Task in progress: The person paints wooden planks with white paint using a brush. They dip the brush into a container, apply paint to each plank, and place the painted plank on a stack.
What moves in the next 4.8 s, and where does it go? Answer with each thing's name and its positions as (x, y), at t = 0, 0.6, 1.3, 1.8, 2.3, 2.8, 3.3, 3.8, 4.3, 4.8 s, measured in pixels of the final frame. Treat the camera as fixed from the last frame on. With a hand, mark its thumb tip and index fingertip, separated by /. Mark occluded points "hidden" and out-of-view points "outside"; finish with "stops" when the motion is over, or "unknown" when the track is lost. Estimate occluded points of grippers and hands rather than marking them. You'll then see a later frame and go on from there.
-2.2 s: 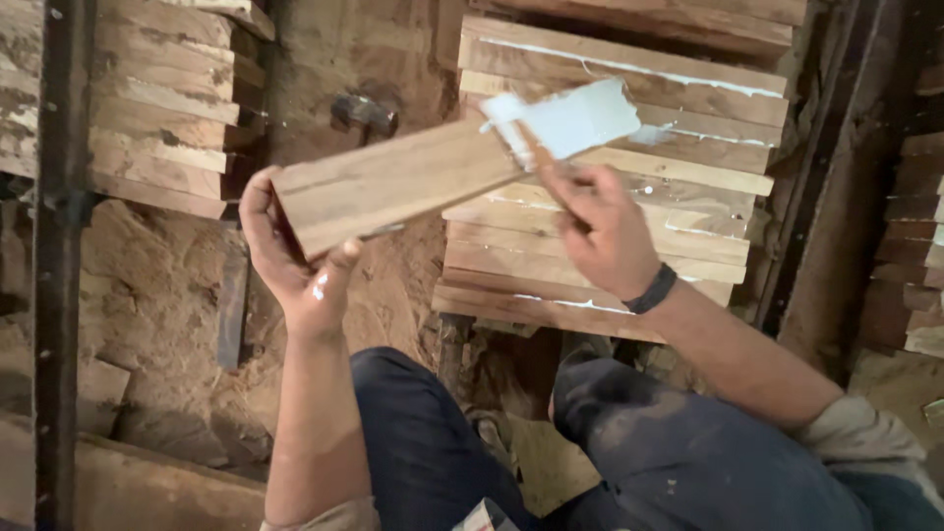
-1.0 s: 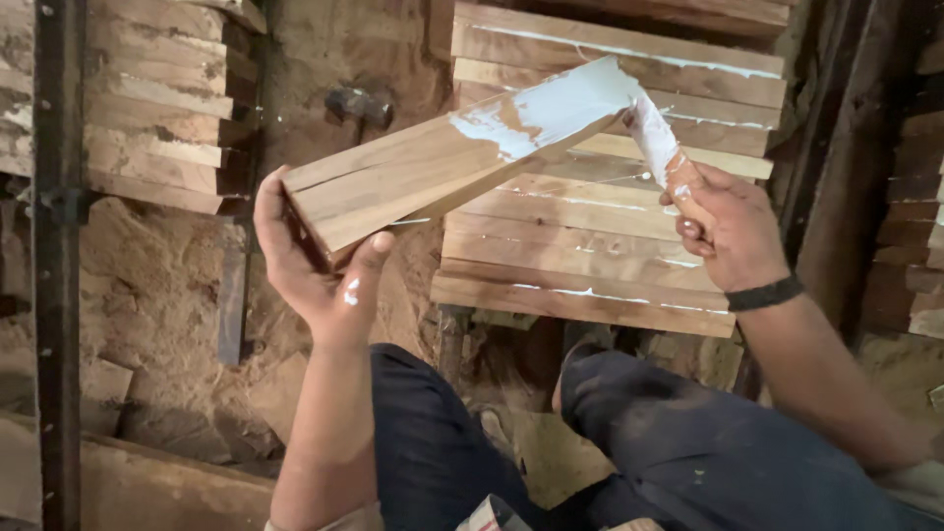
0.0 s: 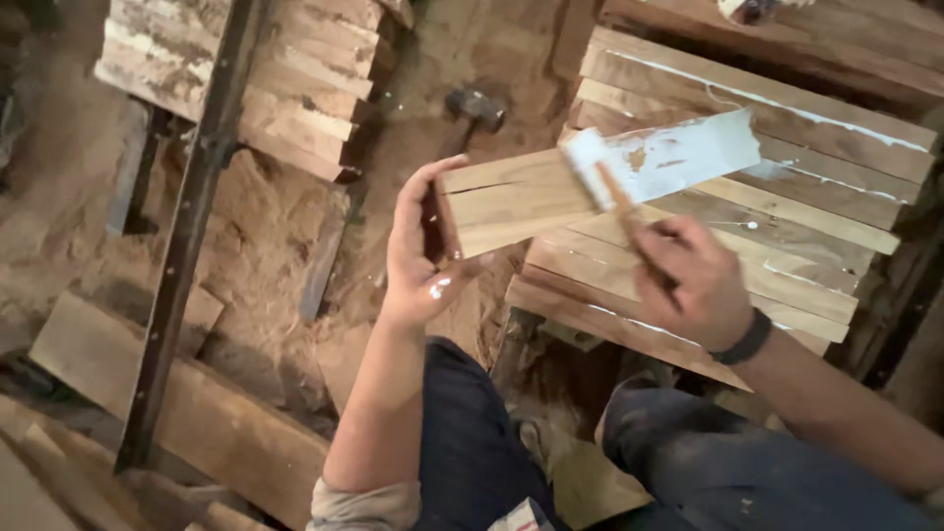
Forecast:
wooden plank with a cracked end: (593, 180) (588, 179) (573, 172) (594, 168) (592, 174) (594, 178) (599, 175) (610, 177) (601, 178) (616, 178)
flat wooden-handled brush: (619, 204) (705, 142) (724, 165) (768, 136) (815, 105) (867, 71) (603, 215) (603, 218) (518, 268) (561, 263)
left hand: (495, 261)/(443, 166) (486, 259)/(446, 174) (457, 236)/(440, 170) (477, 244)/(429, 155) (477, 248)/(443, 170) (483, 256)/(433, 173) (486, 261)/(441, 163) (504, 266)/(462, 162) (487, 270)/(458, 165) (505, 262)/(461, 167)
right hand: (648, 275)/(637, 238) (690, 186)/(684, 145) (742, 212)/(734, 169) unknown

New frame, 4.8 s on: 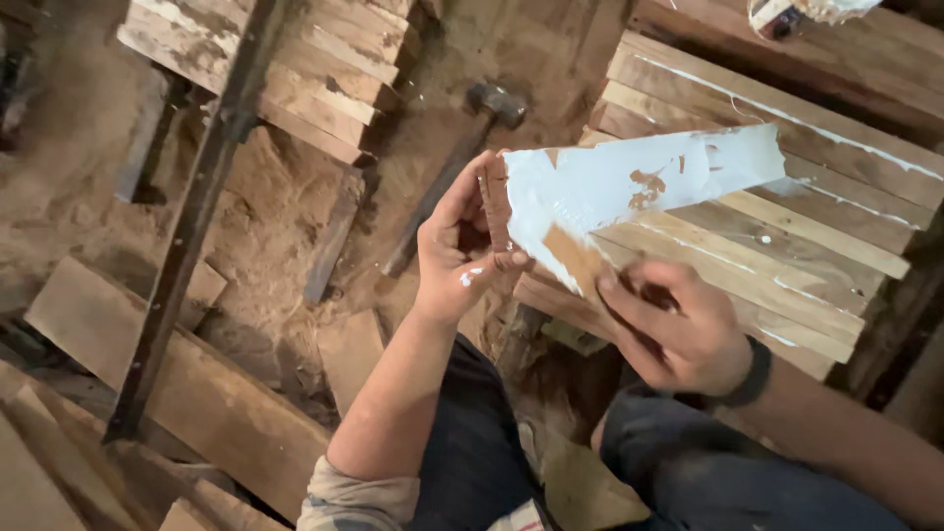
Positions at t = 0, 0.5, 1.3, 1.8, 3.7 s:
wooden plank with a cracked end: (642, 178) (636, 177) (618, 181) (613, 179) (763, 136)
flat wooden-handled brush: (578, 261) (642, 190) (696, 201) (653, 209) hidden
left hand: (523, 256)/(484, 157) (529, 261)/(484, 159) (504, 254)/(466, 156) (494, 248)/(457, 153) (577, 98)/(582, 115)
right hand: (619, 319)/(610, 286) (660, 265)/(655, 211) (708, 265)/(707, 228) (684, 272)/(679, 236) outside

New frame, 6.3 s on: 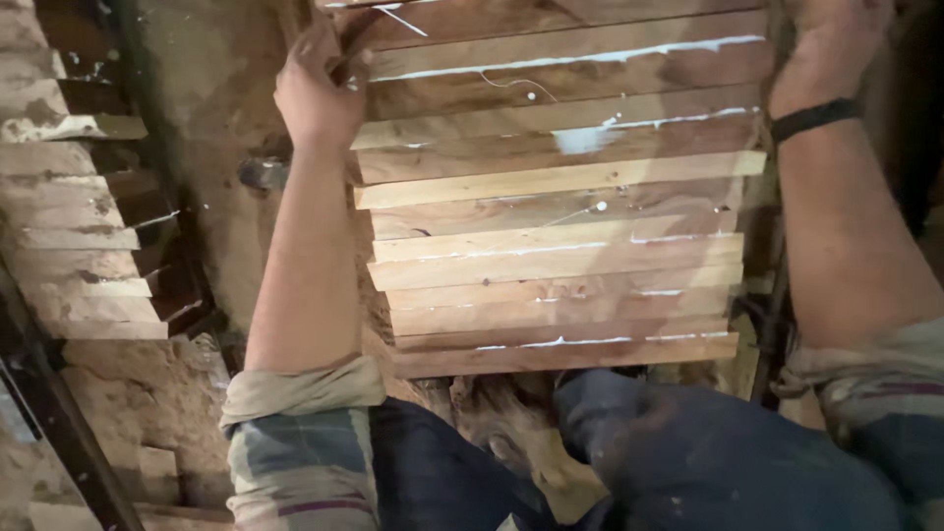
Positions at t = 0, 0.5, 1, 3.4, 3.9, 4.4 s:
wooden plank with a cracked end: (561, 18) (559, 12) outside stops
flat wooden-handled brush: hidden hidden hidden (309, 278) (232, 313) (332, 246)
left hand: (369, 47)/(324, 12) (373, 39)/outside (367, 55)/outside (363, 330)/(347, 311) (291, 343)/(286, 339) (378, 288)/(371, 281)

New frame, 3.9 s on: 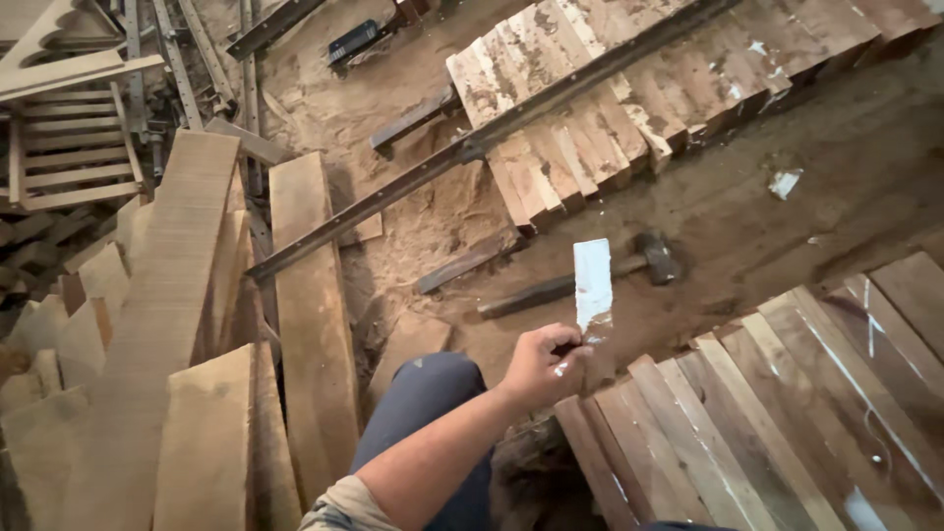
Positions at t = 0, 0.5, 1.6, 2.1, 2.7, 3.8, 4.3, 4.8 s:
flat wooden-handled brush: (593, 307) (670, 361) hidden hidden hidden hidden hidden hidden
wooden plank with dark grain: hidden hidden outside outside outside (755, 418) stops
left hand: (587, 353)/(583, 346) (654, 406)/(653, 397) (911, 307)/(916, 278) (908, 294)/(885, 271) (863, 328)/(865, 295) (628, 350)/(638, 284) stops

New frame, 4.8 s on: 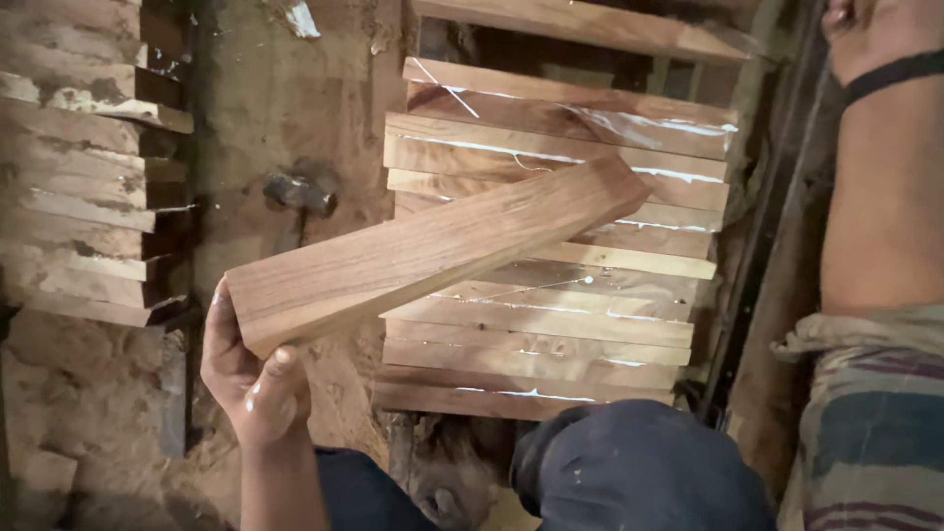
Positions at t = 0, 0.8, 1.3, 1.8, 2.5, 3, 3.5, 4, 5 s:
flat wooden-handled brush: hidden (664, 228) (675, 259) (605, 256) (614, 259) (577, 281) (629, 303) (560, 372) (488, 272)
wooden plank with dark grain: (440, 248) (439, 296) (446, 322) (438, 329) (447, 313) (450, 315) (453, 329) (455, 317) (458, 312)
left hand: (289, 353)/(232, 278) (323, 403)/(256, 294) (350, 412)/(272, 306) (342, 427)/(267, 321) (338, 425)/(267, 313) (337, 423)/(266, 313) (347, 435)/(275, 331) (362, 411)/(289, 326) (373, 404)/(290, 335)
right hand: outside (669, 265)/(661, 249) (654, 297)/(666, 277) (622, 304)/(622, 275) (610, 303)/(620, 273) (608, 324)/(588, 303) (639, 336)/(633, 317) (579, 412)/(579, 392) (530, 325)/(510, 288)

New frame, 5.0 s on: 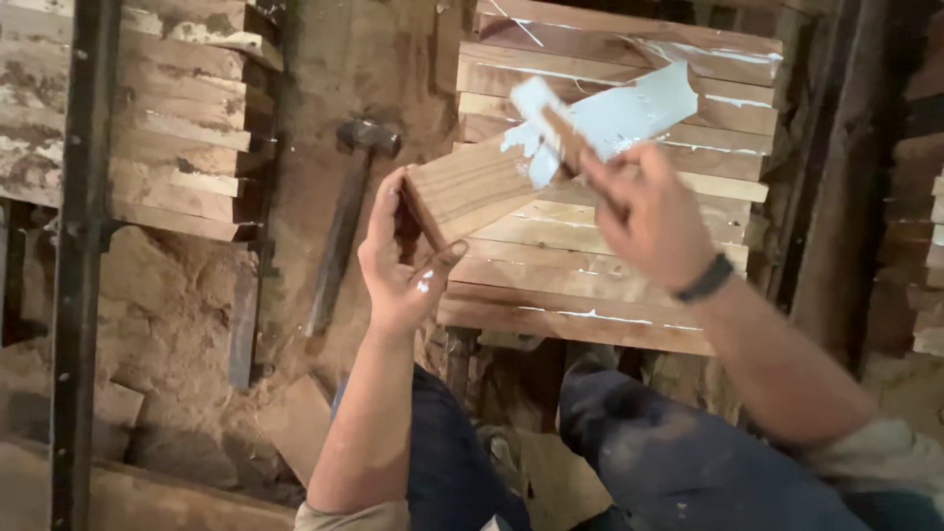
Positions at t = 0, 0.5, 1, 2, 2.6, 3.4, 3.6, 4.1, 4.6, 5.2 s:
flat wooden-handled brush: (569, 142) (519, 232) (715, 126) (653, 169) (580, 183) (521, 209) (515, 210) (522, 195) (604, 206) (868, 165)
left hand: (469, 248)/(401, 175) (459, 250)/(394, 177) (443, 239)/(384, 171) (450, 237)/(389, 166) (459, 244)/(391, 169) (472, 247)/(403, 172) (471, 250)/(393, 172) (485, 250)/(414, 179) (468, 249)/(397, 176) (462, 249)/(402, 175)
right hand: (607, 195)/(591, 154) (577, 282)/(559, 256) (718, 174)/(722, 152) (665, 203)/(661, 172) (619, 238)/(614, 209) (566, 272)/(552, 236) (557, 273)/(542, 236) (566, 256)/(550, 218) (629, 253)/(620, 227) (866, 210)/(872, 184)

